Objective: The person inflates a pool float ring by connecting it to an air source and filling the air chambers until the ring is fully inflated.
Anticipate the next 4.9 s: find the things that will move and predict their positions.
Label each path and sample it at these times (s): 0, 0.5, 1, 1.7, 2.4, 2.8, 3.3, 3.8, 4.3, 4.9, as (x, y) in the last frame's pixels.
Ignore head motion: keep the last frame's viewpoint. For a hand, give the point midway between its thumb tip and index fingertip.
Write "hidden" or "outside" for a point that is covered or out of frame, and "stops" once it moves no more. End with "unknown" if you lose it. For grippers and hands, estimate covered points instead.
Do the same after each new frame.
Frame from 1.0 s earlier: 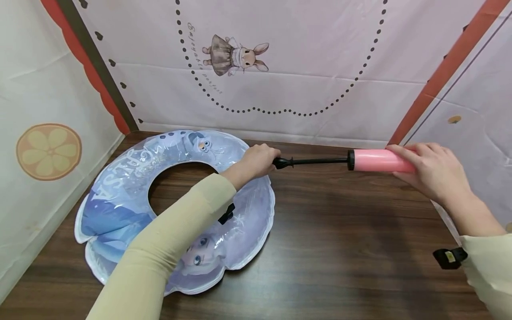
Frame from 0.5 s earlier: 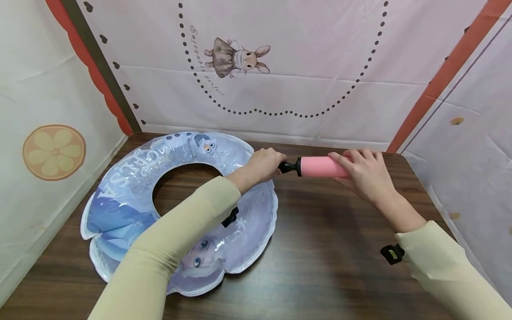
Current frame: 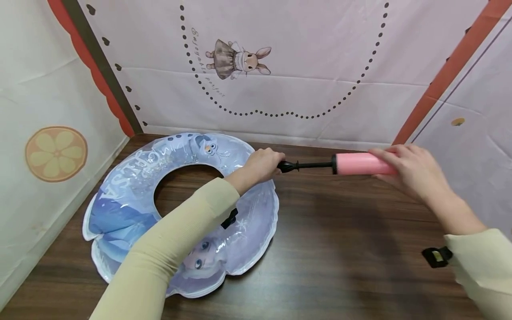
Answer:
pink hand air pump: (349, 164) (324, 166) (319, 166) (326, 165) (327, 164) (330, 163) (335, 174) (336, 184) (358, 187) (358, 189)
left hand: (277, 169) (276, 170) (276, 170) (275, 169) (252, 167) (253, 170) (259, 167) (260, 168) (255, 169) (254, 170)
right hand: (373, 164) (337, 167) (322, 164) (290, 168) (292, 166) (295, 163) (302, 172) (301, 178) (329, 177) (330, 178)

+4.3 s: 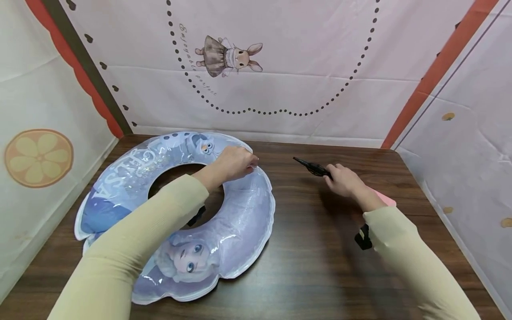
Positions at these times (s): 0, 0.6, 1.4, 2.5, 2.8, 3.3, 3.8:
right hand: (323, 175) (325, 176) (316, 170) (260, 167) (257, 168) (257, 171) (256, 172)

